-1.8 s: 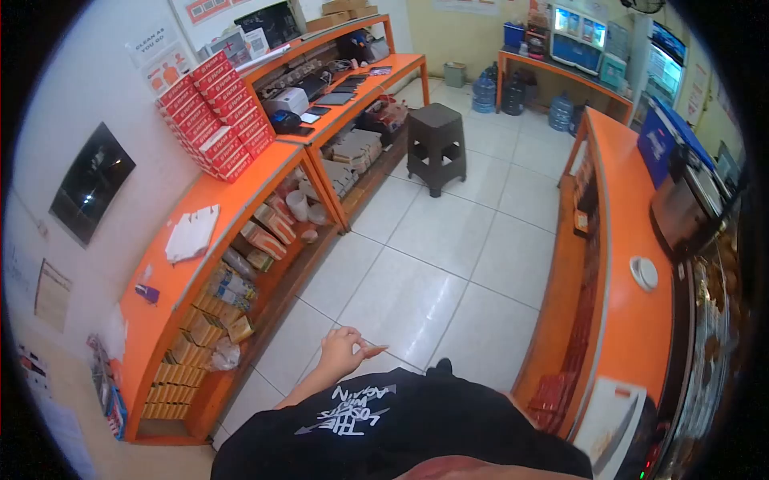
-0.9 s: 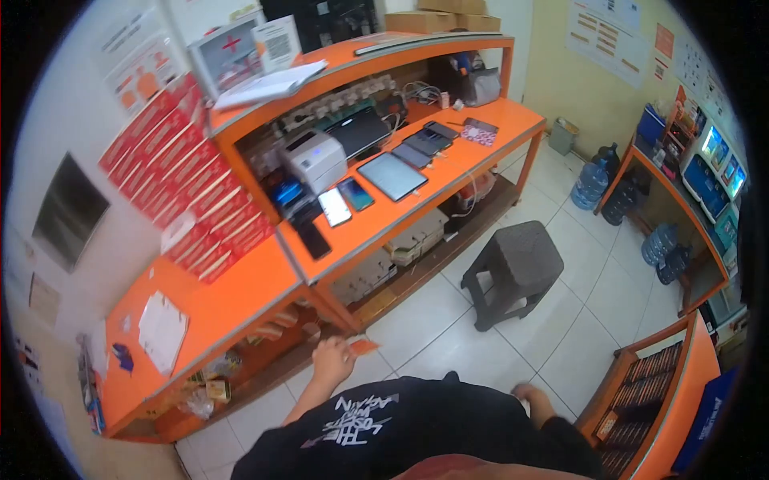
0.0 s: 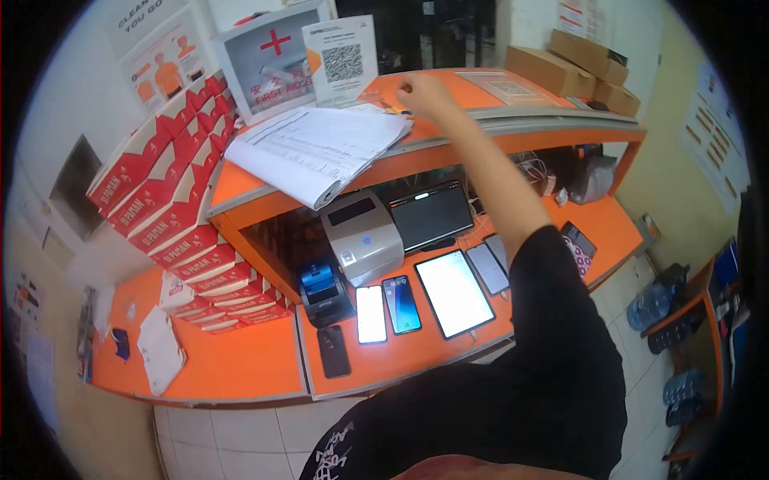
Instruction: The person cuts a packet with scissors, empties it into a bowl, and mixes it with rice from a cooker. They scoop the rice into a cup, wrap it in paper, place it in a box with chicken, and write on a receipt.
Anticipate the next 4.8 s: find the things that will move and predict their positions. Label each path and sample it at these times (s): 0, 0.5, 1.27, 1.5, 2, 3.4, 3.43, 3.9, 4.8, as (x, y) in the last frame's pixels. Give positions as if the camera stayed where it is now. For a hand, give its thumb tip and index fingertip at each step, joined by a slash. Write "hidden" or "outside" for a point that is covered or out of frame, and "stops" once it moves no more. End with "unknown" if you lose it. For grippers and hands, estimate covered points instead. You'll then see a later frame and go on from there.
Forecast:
yellow-handled scissors: (392, 109) (540, 212) (680, 416) hidden hidden hidden hidden hidden hidden

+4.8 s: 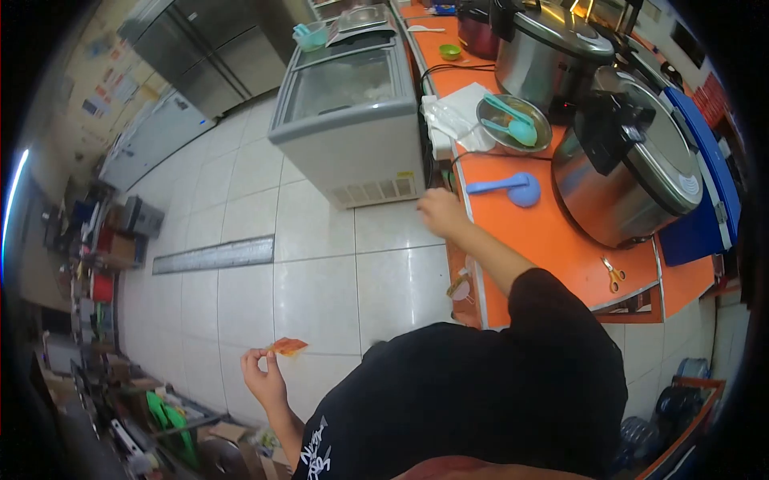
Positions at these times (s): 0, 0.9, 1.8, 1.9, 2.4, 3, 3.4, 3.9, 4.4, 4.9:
orange sauce packet: (288, 347) (461, 102) (493, 104) (496, 102) (484, 122) (484, 116) (485, 112) (485, 119) (486, 127) (488, 125)
teal rice paddle: (505, 127) (494, 122) (520, 88) (521, 82) (529, 101) (495, 103) (495, 108) (493, 116) (498, 123) (497, 123)
left hand: (271, 354)/(265, 356) (456, 101)/(455, 97) (491, 95)/(496, 88) (483, 95)/(490, 86) (476, 117)/(469, 119) (480, 123)/(477, 129) stops
right hand: (429, 211)/(425, 208) (494, 119)/(498, 129) (494, 115)/(501, 117) (499, 108)/(504, 111) (517, 124)/(523, 122) (509, 115)/(508, 119) (507, 117)/(508, 122) (502, 119)/(504, 125) (517, 118)/(518, 124) (515, 118)/(514, 123)

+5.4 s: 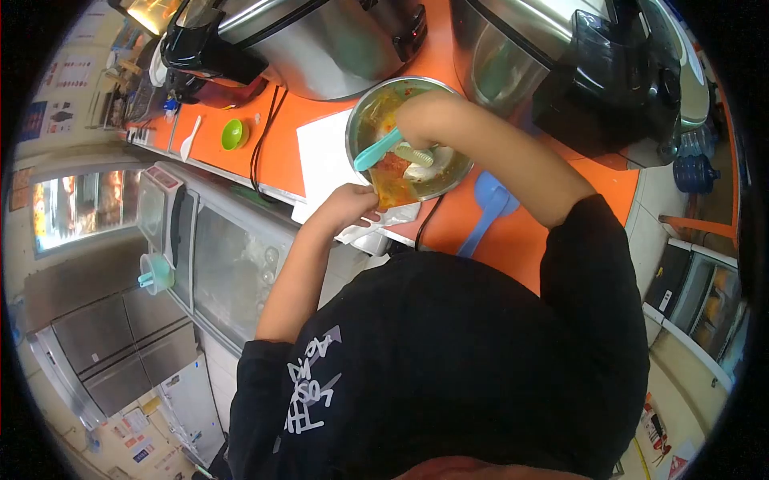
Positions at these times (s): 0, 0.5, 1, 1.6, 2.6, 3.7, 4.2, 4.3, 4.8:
orange sauce packet: (393, 188) (384, 184) (280, 231) (267, 325) (246, 429) (257, 474) outside outside outside
teal rice paddle: (413, 154) (438, 167) stops
sauce-stained clear plastic wrapper: (382, 114) (382, 114) (382, 114) (377, 117) (226, 467) outside outside stops
left hand: (376, 198)/(382, 204) (361, 216)/(358, 214) (272, 277)/(271, 278) (267, 355)/(273, 360) (255, 452)/(258, 449) outside outside outside outside
right hand: (428, 143)/(427, 142) (389, 100)/(388, 100) (396, 101)/(406, 91) (381, 137)/(398, 104) (240, 463)/(227, 463) outside (243, 414)/(245, 405) (244, 415)/(247, 406) (239, 443)/(241, 436)

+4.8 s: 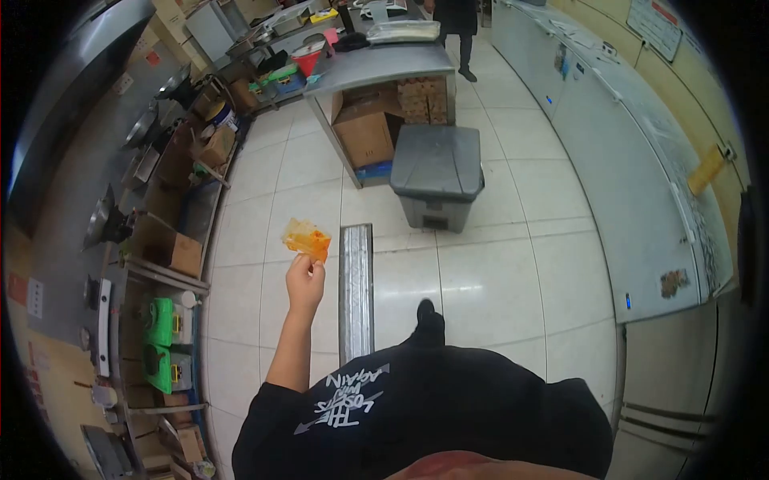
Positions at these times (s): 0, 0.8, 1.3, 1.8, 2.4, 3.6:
orange sauce packet: (308, 241) (372, 172) (426, 162) hidden hidden hidden
sauce-stained clear plastic wrapper: (299, 233) (370, 148) hidden hidden hidden hidden
left hand: (317, 262)/(315, 266) (382, 155)/(381, 160) (399, 224)/(390, 240) (405, 355)/(413, 366) (315, 461)/(325, 456) outside
right hand: (493, 355)/(496, 353) (479, 199)/(479, 209) (492, 170)/(492, 182) (393, 228)/(389, 240) (274, 389)/(279, 383) outside

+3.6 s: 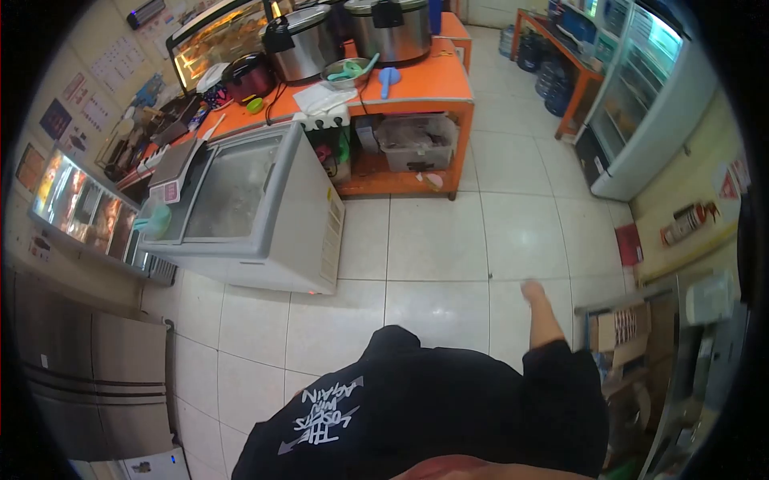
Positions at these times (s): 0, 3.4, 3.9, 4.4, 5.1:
blue rice scoop: (388, 78) (284, 35) (298, 19) (345, 62) (410, 70)
steel rice cooker lid: (297, 20) outside (285, 6) (296, 25) (301, 32)
left hand: (323, 381)/(322, 382) outside outside (275, 29)/(265, 23) (328, 70)/(324, 72)
right hand: (520, 290)/(523, 291) (293, 28)/(295, 29) (308, 16)/(309, 20) (361, 62)/(357, 52) (378, 56)/(373, 52)

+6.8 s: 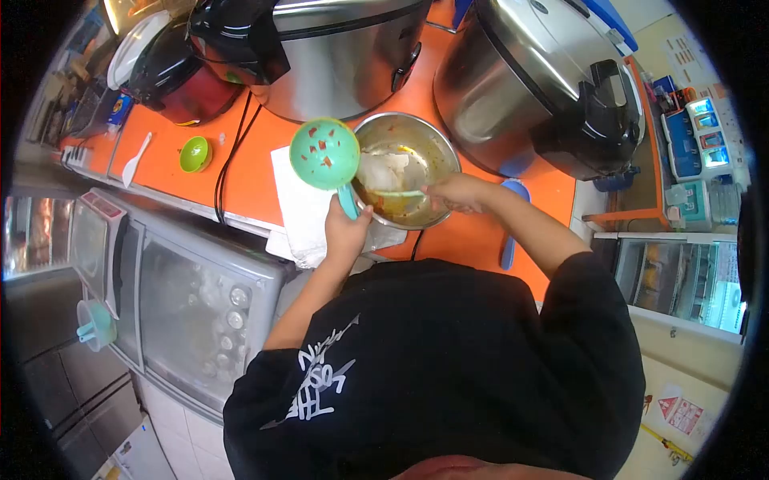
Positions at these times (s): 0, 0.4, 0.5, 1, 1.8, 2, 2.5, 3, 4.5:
teal rice paddle: (398, 193) (388, 184) (385, 177) (406, 153) (395, 173) (404, 205) (409, 140) (393, 190) (403, 184)
teal cup scoop with handle: (324, 155) (292, 185) (295, 175) (307, 150) (320, 183) (314, 176) (300, 168) (305, 192) (322, 198)
left hand: (367, 209)/(353, 203) (341, 228)/(327, 217) (342, 222)/(327, 211) (340, 203)/(329, 191) (368, 228)/(354, 214) (363, 223)/(346, 203) (347, 215)/(335, 199) (354, 237)/(338, 214) (366, 247)/(357, 229)
right hand: (425, 193)/(441, 208) (403, 187)/(415, 195) (400, 181)/(413, 189) (425, 152)/(439, 154) (408, 191)/(415, 193) (418, 208)/(422, 207) (425, 163)/(440, 160) (430, 189)/(443, 205) (419, 185)/(418, 209)

